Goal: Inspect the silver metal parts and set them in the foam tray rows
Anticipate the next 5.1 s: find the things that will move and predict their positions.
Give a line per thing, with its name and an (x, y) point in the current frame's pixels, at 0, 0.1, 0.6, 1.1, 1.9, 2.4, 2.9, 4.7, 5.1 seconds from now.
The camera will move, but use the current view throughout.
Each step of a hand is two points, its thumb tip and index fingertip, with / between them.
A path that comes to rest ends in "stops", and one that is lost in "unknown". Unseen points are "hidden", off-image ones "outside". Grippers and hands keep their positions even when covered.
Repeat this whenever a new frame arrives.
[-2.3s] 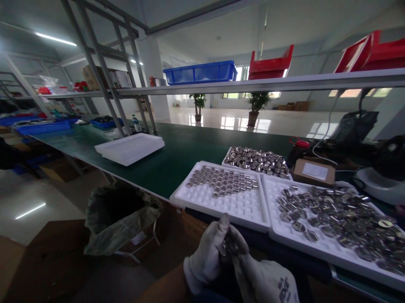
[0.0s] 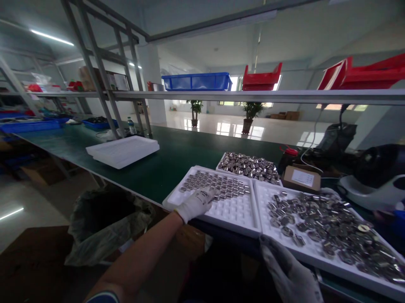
silver metal part: hidden hidden (221, 250) (220, 254) (223, 250) (224, 248) (203, 191) hidden hidden
silver metal part: hidden hidden hidden hidden hidden hidden hidden (223, 252) (228, 241)
left hand: (212, 203)/(217, 195) (215, 199)/(219, 192) (218, 212)/(235, 240) (215, 219)/(230, 244) (213, 220)/(233, 245) (218, 223)/(234, 236) (206, 196)/(208, 183) (216, 214)/(233, 243) (224, 221)/(233, 216)
right hand: (265, 251)/(262, 239) (262, 250)/(256, 239) (234, 254)/(226, 251) (236, 269)/(227, 269) (234, 259)/(227, 261) (229, 262)/(224, 243) (296, 229)/(301, 225) (235, 270)/(229, 264) (231, 256)/(230, 235)

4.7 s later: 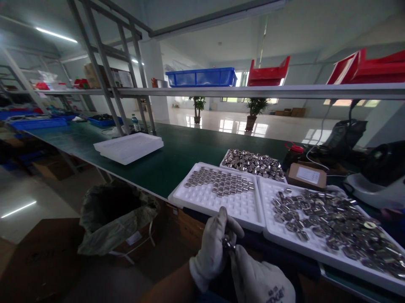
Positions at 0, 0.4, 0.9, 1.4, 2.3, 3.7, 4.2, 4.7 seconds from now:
silver metal part: (228, 243) (233, 234) (232, 241) (220, 246) (219, 186) hidden hidden hidden
silver metal part: hidden hidden hidden hidden hidden (232, 233) (229, 238) (224, 246)
left hand: (222, 207)/(238, 236) (230, 214)/(238, 210) (223, 211)/(242, 233) (213, 214)/(226, 242) (215, 196)/(224, 184) (227, 209)/(235, 204) (221, 207)/(242, 229) (216, 214)/(230, 242)
right hand: (240, 260)/(234, 255) (236, 247)/(235, 228) (244, 247)/(237, 244) (231, 259)/(224, 253) (276, 230)/(277, 222) (234, 244)/(234, 229) (245, 247)/(236, 237) unknown

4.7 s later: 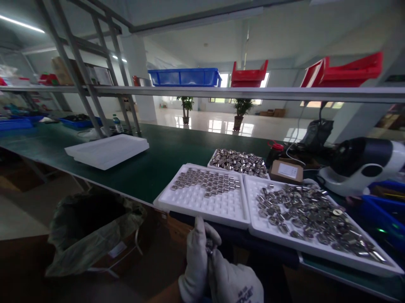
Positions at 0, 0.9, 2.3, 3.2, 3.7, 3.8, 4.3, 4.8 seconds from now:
silver metal part: (209, 247) (211, 190) hidden hidden hidden hidden hidden hidden
silver metal part: hidden hidden (220, 243) (217, 250) (224, 249) (226, 247) (207, 178) (205, 183)
left hand: (201, 216)/(216, 243) (210, 199)/(215, 192) (214, 212)/(236, 220) (205, 217)/(222, 249) (219, 223)/(232, 234) (227, 226)/(242, 236) (206, 188)/(211, 175) (205, 188)/(210, 178)

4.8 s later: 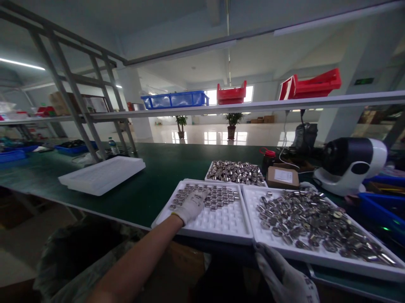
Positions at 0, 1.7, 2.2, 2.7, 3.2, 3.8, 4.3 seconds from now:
silver metal part: hidden (225, 266) (218, 275) (217, 224) (208, 202) hidden hidden
silver metal part: hidden hidden hidden hidden (266, 217) (219, 250) (219, 260)
left hand: (204, 204)/(208, 192) (216, 235)/(239, 256) (204, 241)/(222, 269) (215, 221)/(214, 210) (216, 206)/(214, 197) (209, 219)/(230, 235) (212, 228)/(229, 243)
right hand: (259, 257)/(256, 245) (233, 274)/(223, 260) (223, 289)/(217, 282) (247, 227)/(246, 224) (266, 219)/(268, 215) (232, 260)/(225, 256) (229, 276)/(225, 273)

